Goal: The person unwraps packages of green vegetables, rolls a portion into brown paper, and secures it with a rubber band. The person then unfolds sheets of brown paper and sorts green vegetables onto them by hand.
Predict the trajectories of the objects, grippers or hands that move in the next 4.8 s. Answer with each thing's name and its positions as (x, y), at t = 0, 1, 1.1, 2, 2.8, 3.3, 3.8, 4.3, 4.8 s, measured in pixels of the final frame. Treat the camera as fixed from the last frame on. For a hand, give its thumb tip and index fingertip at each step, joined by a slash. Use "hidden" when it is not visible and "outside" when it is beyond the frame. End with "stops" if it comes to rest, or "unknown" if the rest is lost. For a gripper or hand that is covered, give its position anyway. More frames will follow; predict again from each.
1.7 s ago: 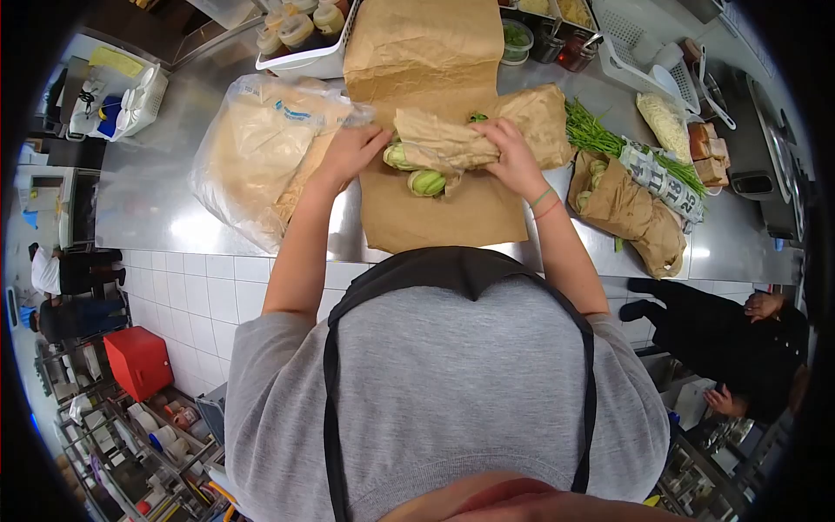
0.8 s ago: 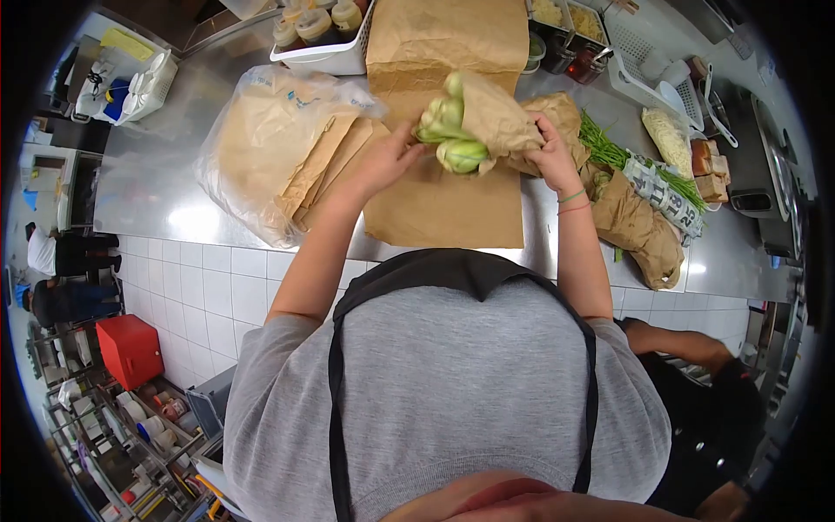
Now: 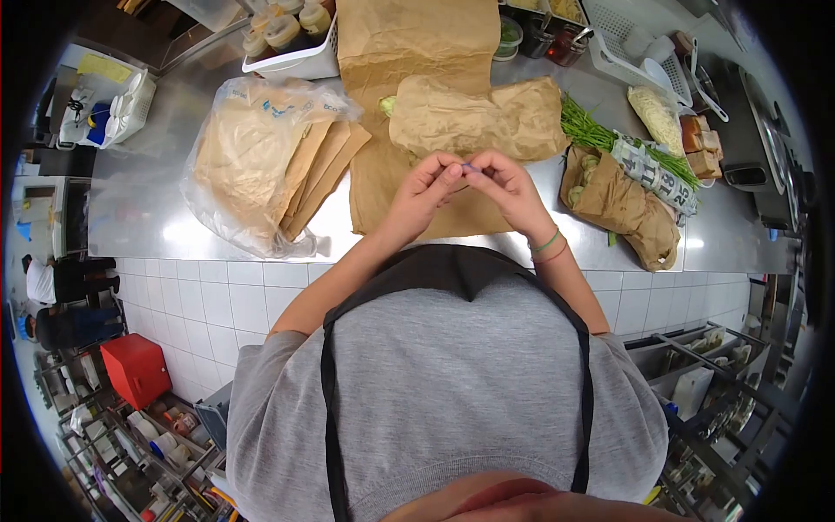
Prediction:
crumpled brown paper wrapper: (472, 120) (485, 106) (503, 86) (538, 66) (644, 87) (639, 116) stops
bunch of bok choy: (444, 120) (444, 120) (444, 120) (503, 129) (521, 141) (504, 146) (476, 167) (476, 164) (480, 170)
left hand: (455, 167)/(464, 172) (423, 132)/(443, 114) (423, 89)/(441, 69) (435, 156)/(446, 71) (433, 151)/(469, 83) (415, 176)/(433, 108) (434, 189)/(436, 116) (406, 107)/(412, 83) (419, 218)/(420, 183)
right hand: (466, 183)/(460, 167) (567, 131)/(558, 114) (582, 100)/(576, 81) (598, 57)/(592, 40) (634, 131)/(657, 104) (597, 176)/(577, 132) (581, 170)/(568, 118) (591, 167)/(577, 124) (597, 147)/(596, 123)

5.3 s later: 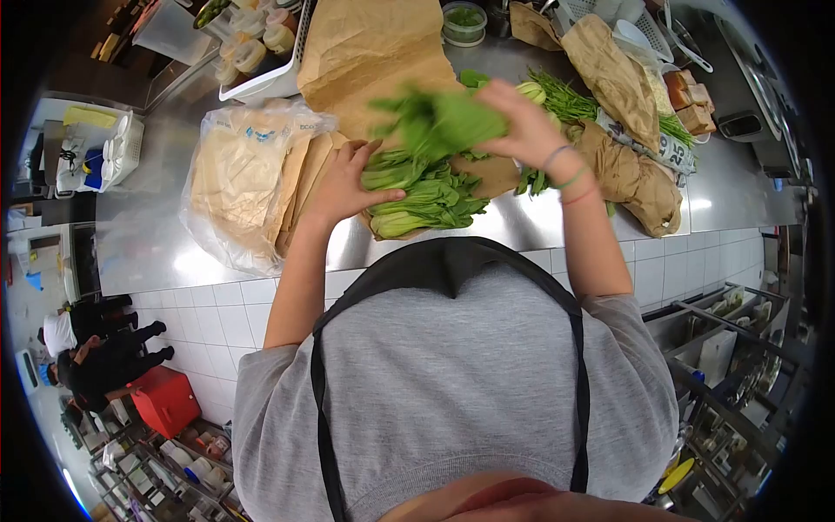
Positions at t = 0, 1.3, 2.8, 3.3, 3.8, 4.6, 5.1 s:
bunch of bok choy: (437, 163) (441, 175) (436, 179) (422, 186) (425, 186) (430, 183) (422, 180)
left hand: (400, 201)/(380, 141) (429, 155)/(427, 131) (449, 179)/(453, 160) (378, 122)/(366, 88) (404, 190)/(397, 159) (393, 193)/(397, 181) (392, 194)/(386, 169)
right hand: (473, 145)/(469, 105) (484, 179)/(478, 150) (518, 140)/(519, 113) (465, 110)/(442, 44) (444, 153)/(444, 132) (468, 151)/(471, 146) (538, 134)/(537, 110)

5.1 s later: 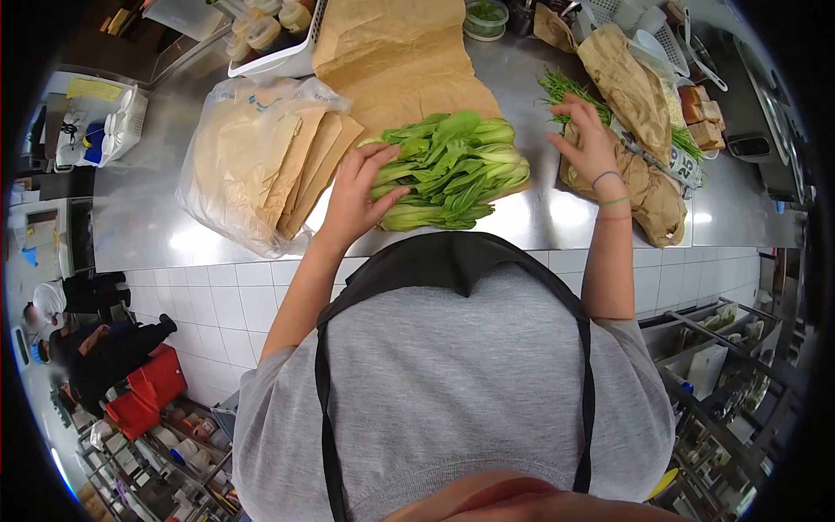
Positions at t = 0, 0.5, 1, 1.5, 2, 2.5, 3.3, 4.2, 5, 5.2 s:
bunch of bok choy: (444, 171) (434, 187) (434, 187) (434, 187) (434, 187) (434, 187) (434, 187) (434, 177) (457, 194) (457, 194)
small bok choy stalk: hidden hidden hidden hidden hidden hidden hidden hidden (508, 86) (540, 102)
left hand: (402, 183)/(399, 157) (359, 145)/(368, 130) (413, 152)/(416, 143) (421, 147)/(418, 136) (319, 129)/(326, 121) (417, 142)/(417, 136) (403, 137)/(417, 129) (396, 167)/(387, 149) (478, 130)/(469, 107) (487, 159)/(489, 104)
right hand: (554, 135)/(556, 111) (476, 147)/(478, 132) (439, 151)/(465, 126) (431, 150)/(456, 114) (501, 109)/(529, 76) (450, 126)/(464, 71) (422, 134)/(443, 82) (466, 180)/(462, 158) (483, 109)/(493, 80) (526, 100)/(531, 87)

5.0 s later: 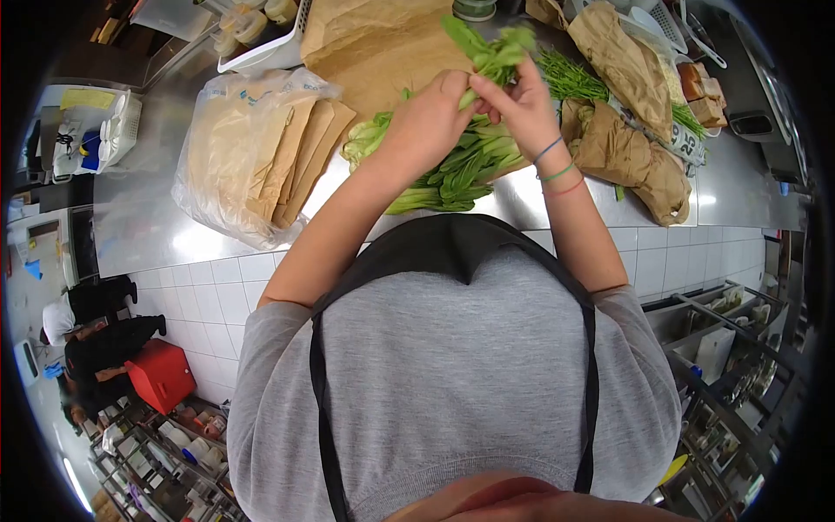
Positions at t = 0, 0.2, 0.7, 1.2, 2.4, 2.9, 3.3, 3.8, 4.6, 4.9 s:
bunch of bok choy: (450, 163) (450, 163) (450, 163) (418, 165) (437, 163) (430, 148) (422, 144) stops
small bok choy stalk: (496, 59) (532, 75) (536, 69) stops
left hand: (469, 106)/(458, 84) (479, 135)/(478, 78) (384, 179)/(356, 123) (382, 166)/(393, 141) (426, 200)/(445, 173) (415, 172)/(439, 137) (401, 198)/(425, 124) (390, 184)/(394, 119) (336, 105)/(329, 88) (432, 178)/(430, 142)
right hand: (472, 83)/(482, 55) (518, 74)/(522, 62) (491, 144)/(491, 82) (474, 137)/(430, 114) (458, 160)/(434, 114) (473, 180)/(443, 126) (471, 133)/(442, 119) (481, 171)/(453, 119) (432, 119)/(434, 81) (465, 63)/(467, 42)

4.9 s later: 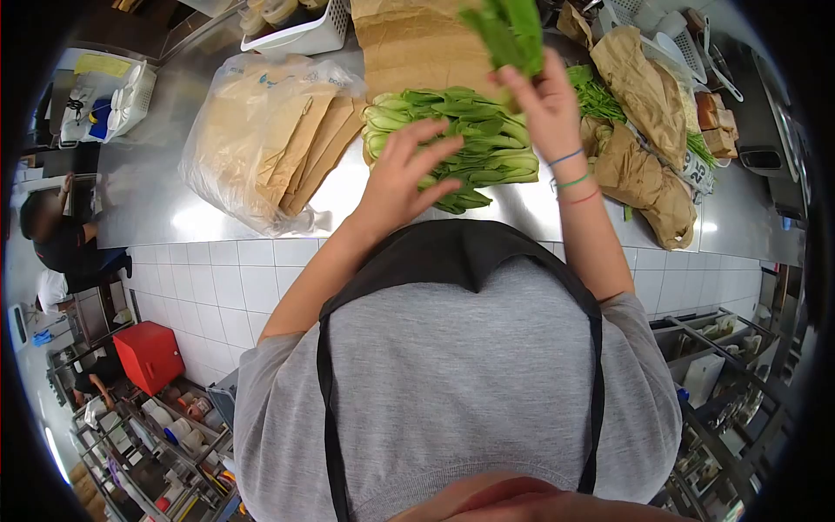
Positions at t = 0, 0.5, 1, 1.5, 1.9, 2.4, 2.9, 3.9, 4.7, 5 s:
bunch of bok choy: (454, 146) (444, 133) (437, 129) (448, 148) (456, 149) (465, 138) (471, 111) (461, 113) (439, 169) (449, 172)
large brown paper sheet: (431, 59) (431, 59) (431, 59) (448, 73) (467, 70) (475, 66) (491, 58) (482, 55) (461, 60) (461, 60)
left hand: (454, 180)/(458, 145) (414, 174)/(417, 157) (434, 191)/(432, 183) (438, 180)/(432, 174) (435, 188)/(438, 164) (438, 162)/(448, 106) (451, 135)/(449, 114) (408, 148)/(428, 107) (373, 143)/(363, 116) (370, 125)/(372, 91)
right hand: (502, 72)/(505, 51) (474, 192)/(458, 114) (481, 152)/(449, 118) (485, 160)/(462, 123) (477, 160)/(460, 135) (477, 158)/(464, 118) (492, 170)/(497, 109) (497, 152)/(485, 113) (498, 219)/(475, 162) (497, 155)/(489, 111)

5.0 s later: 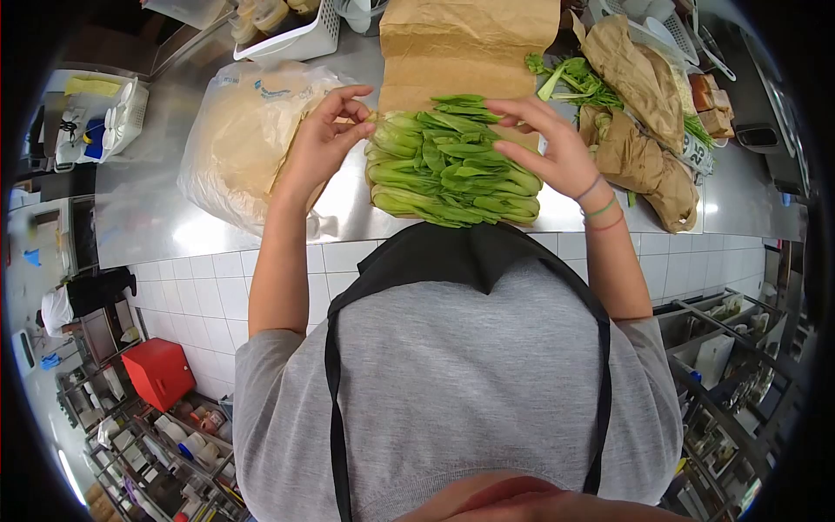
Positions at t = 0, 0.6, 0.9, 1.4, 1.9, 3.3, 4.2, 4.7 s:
left hand: (373, 125)/(372, 91) (421, 186)/(400, 127) (429, 125)/(424, 81) (455, 101)/(468, 93) (378, 128)/(398, 115) (412, 178)/(430, 144) (405, 158)/(376, 113) (436, 221)/(442, 212)
right hand: (503, 148)/(492, 104) (437, 81)/(445, 30) (613, 85)/(598, 53) (536, 144)/(534, 124) (519, 135)/(512, 124) (475, 191)/(439, 132) (492, 184)/(450, 130) (494, 183)/(453, 126)

